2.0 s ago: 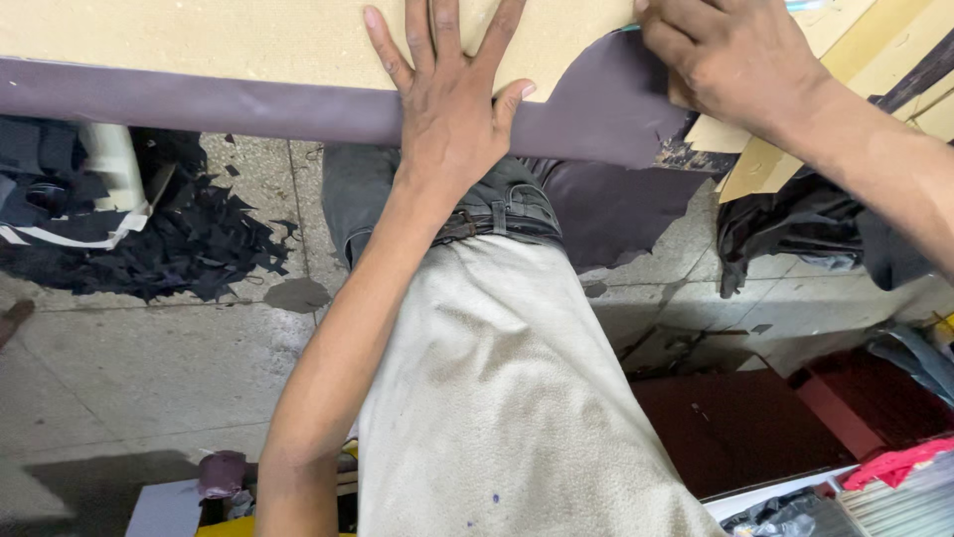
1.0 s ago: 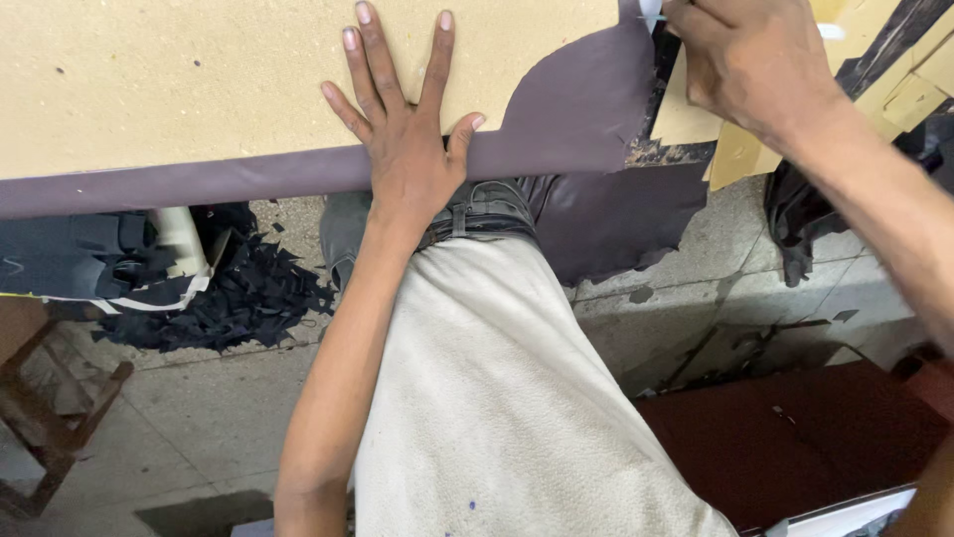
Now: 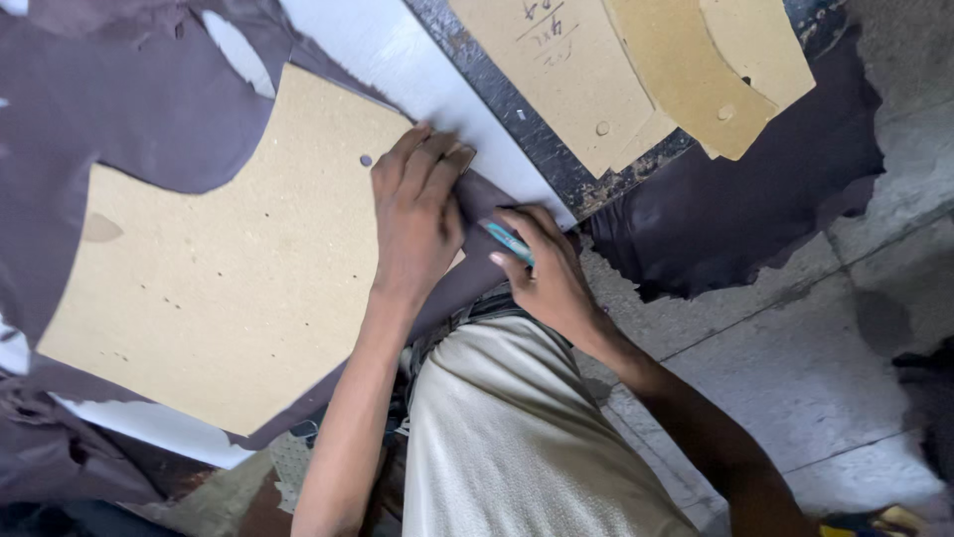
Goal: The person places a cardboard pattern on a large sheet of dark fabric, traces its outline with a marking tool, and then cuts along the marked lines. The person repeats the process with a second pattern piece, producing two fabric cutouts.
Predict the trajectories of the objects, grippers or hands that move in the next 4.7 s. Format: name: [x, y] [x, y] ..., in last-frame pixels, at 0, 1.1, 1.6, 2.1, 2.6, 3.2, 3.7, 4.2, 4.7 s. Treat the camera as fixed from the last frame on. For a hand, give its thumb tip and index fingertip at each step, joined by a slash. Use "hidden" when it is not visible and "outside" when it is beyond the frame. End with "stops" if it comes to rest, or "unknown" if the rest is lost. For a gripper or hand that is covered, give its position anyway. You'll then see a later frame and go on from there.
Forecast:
teal utility knife: [507, 240] [549, 200] [568, 185] [527, 171] [540, 173] [558, 176] [629, 128] [681, 72] [699, 191]
small cardboard pattern marked 4XL: [559, 75] [559, 75] [559, 75] [559, 75] [559, 75] [559, 75] [557, 49] [594, 23] outside
curved yellow cardboard pattern: [686, 67] [686, 67] [686, 67] [686, 67] [686, 67] [686, 67] [706, 108] [709, 73] [711, 43]
left hand: [439, 194]/[455, 157] [503, 130]/[492, 134] [502, 130]/[491, 134] [504, 128]/[491, 134] [504, 125]/[491, 131] [502, 124]/[492, 130] [510, 90]/[501, 92] [509, 77]/[500, 80] [504, 106]/[475, 119]
right hand: [503, 252]/[501, 210] [573, 214]/[562, 194] [604, 222]/[585, 191] [571, 201]/[551, 168] [559, 205]/[533, 178] [586, 207]/[580, 173] [591, 134]/[622, 113] [664, 51]/[690, 69] [661, 179]/[683, 153]

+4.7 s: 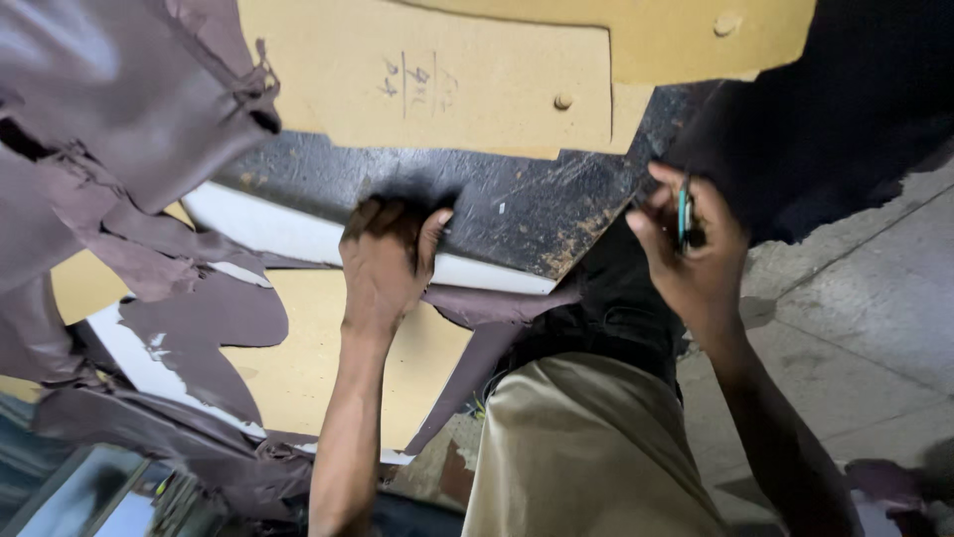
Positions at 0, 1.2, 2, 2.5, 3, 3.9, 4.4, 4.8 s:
teal utility knife: [683, 212] hidden [554, 271] [494, 244] [542, 169] [511, 202] [545, 277] [392, 439]
thin marking pen refill: hidden hidden [494, 268] hidden hidden hidden hidden [369, 418]
left hand: [439, 211]/[425, 224] [423, 260]/[414, 290] [424, 237]/[415, 262] [356, 398]/[368, 377] [433, 416]/[424, 403] [441, 387]/[430, 384] [407, 385]/[387, 376] [395, 416]/[400, 397]
right hand: [631, 213]/[652, 169] [600, 353]/[565, 308] [593, 288]/[578, 266] [525, 242]/[512, 230] [571, 176]/[549, 170] [528, 191]/[508, 186] [556, 282]/[536, 280] [401, 439]/[380, 438]

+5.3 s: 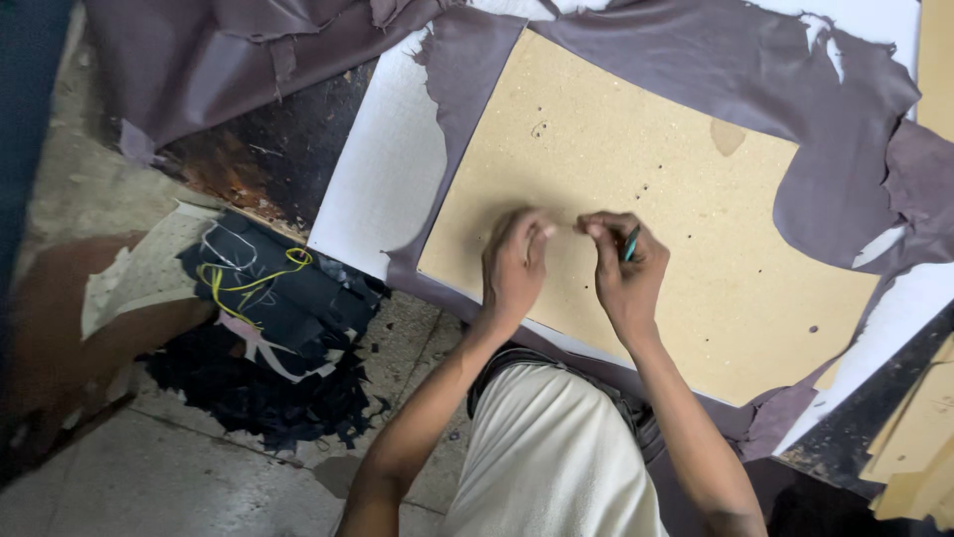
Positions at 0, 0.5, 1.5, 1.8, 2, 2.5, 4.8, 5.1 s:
teal utility knife: [630, 246] [604, 176] [611, 188] [596, 192] [594, 190] [734, 286] hidden [755, 344]
large cardboard bodice pattern: [641, 216] [641, 216] [641, 216] [641, 216] [641, 216] [641, 216] [653, 228] [645, 241]
thin marking pen refill: [569, 227] [561, 146] [568, 148] [563, 146] [560, 145] [669, 237] hidden [868, 420]
left hand: [544, 229]/[542, 210] [559, 202]/[545, 164] [561, 211]/[548, 173] [559, 213]/[550, 173] [558, 213]/[551, 172] [602, 240]/[610, 204] [637, 188]/[676, 81] [620, 178]/[669, 74]
right hand: [595, 224]/[591, 225] [601, 179]/[578, 152] [608, 187]/[589, 160] [600, 187]/[578, 158] [598, 184]/[576, 158] [702, 252]/[700, 250] [761, 295]/[795, 286] [736, 344]/[775, 328]

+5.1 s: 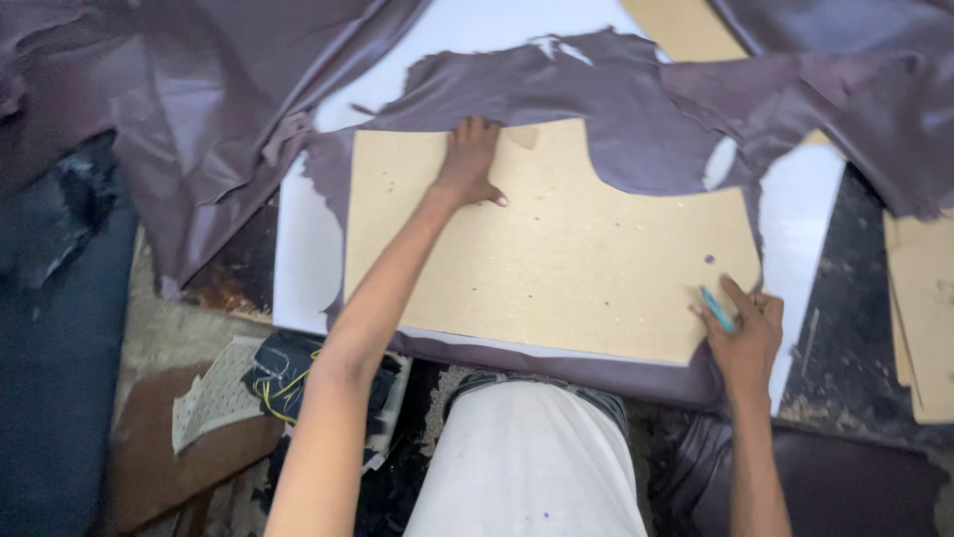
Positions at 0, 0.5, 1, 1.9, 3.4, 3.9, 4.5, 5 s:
teal utility knife: [717, 309] [786, 346] [689, 379] [710, 369] hidden hidden [433, 186] [462, 234]
large cardboard bodice pattern: [544, 246] [512, 98] [442, 23] hidden hidden hidden hidden hidden
dark leather bodice panel: hidden [524, 251] [524, 251] [546, 262] [524, 220] hidden hidden hidden
long dark leather offcut strip: hidden [551, 381] [551, 381] [551, 381] [551, 381] [551, 381] [551, 381] [582, 382]
left hand: [501, 206]/[494, 121] [416, 64]/[403, 23] [412, 50]/[420, 35] [376, 315]/[356, 311] [358, 199]/[353, 178] unknown
right hand: [699, 315]/[728, 285] [779, 338]/[785, 323] [667, 369]/[695, 377] [689, 344]/[702, 353] [772, 197]/[766, 216] unknown

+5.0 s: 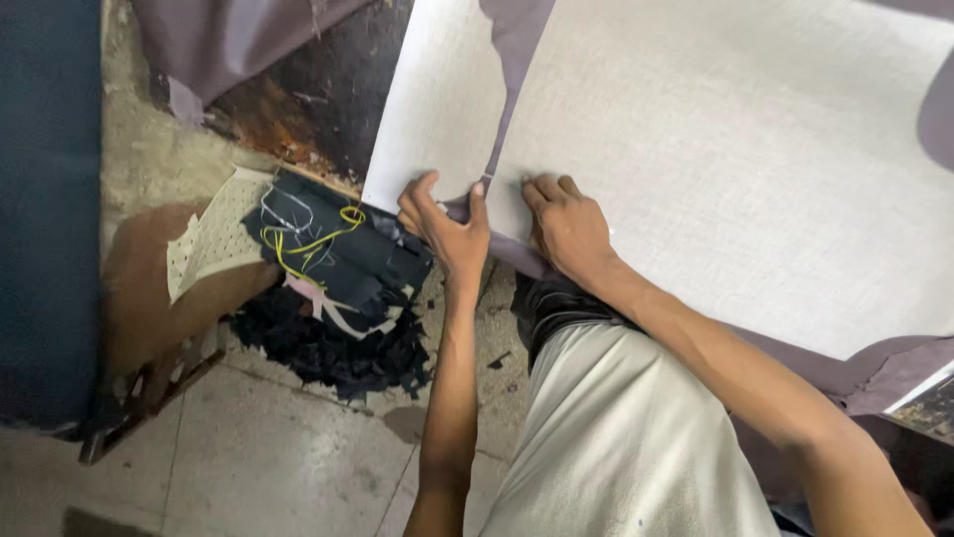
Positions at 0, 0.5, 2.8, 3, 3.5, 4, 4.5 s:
teal utility knife: [681, 133] [683, 208] hidden hidden outside outside [819, 231]
dark leather hide with ragged edges: [939, 104] [939, 104] [849, 50] [822, 26] [813, 193] [790, 228] [771, 219]
long dark leather offcut strip: [730, 343] [693, 330] stops
left hand: [481, 193]/[438, 174] [544, 30]/[536, 24] outside outside [523, 63]/[524, 65] [534, 126]/[531, 120] [726, 237]/[765, 189]
right hand: [546, 220]/[527, 182] [680, 216]/[682, 204] outside outside/[953, 152] outside [914, 347]/outside [816, 220]/[838, 189]

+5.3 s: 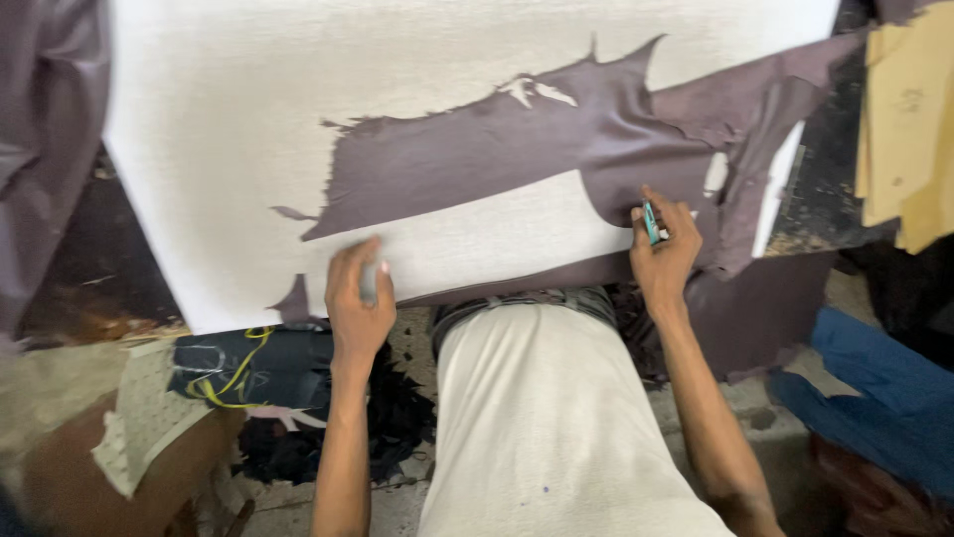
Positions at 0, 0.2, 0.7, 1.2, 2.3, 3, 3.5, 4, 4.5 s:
teal utility knife: [651, 222] [730, 234] [760, 175] [725, 176] [727, 206] [774, 145] [904, 241] [953, 210] [889, 203]
dark leather hide with ragged edges: [574, 142] [574, 142] [551, 151] [558, 134] [545, 177] [534, 176] [535, 162] stops
long dark leather offcut strip: [537, 282] [561, 284] [319, 386] outside hidden hidden hidden hidden hidden
small cardboard pattern marked 4XL: [909, 112] [909, 112] [909, 112] [909, 112] [909, 112] [909, 112] [909, 112] [928, 94] [909, 75]
curved yellow cardboard pattern: outside outside outside outside outside outside outside outside [942, 159]
left hand: [387, 266]/[373, 235] [469, 303]/[465, 293] [131, 501]/[132, 503] outside [328, 212]/[318, 202] [564, 227]/[560, 196] [546, 224]/[532, 186] [547, 220]/[535, 183] [549, 217]/[538, 178]
right hand: [638, 210]/[645, 188] [707, 225]/[724, 204] [721, 186]/[755, 166] [704, 181]/[730, 180] [678, 214]/[717, 210] [761, 144]/[756, 120] [896, 229]/[897, 215] [892, 194]/[923, 178] [863, 193]/[865, 191]

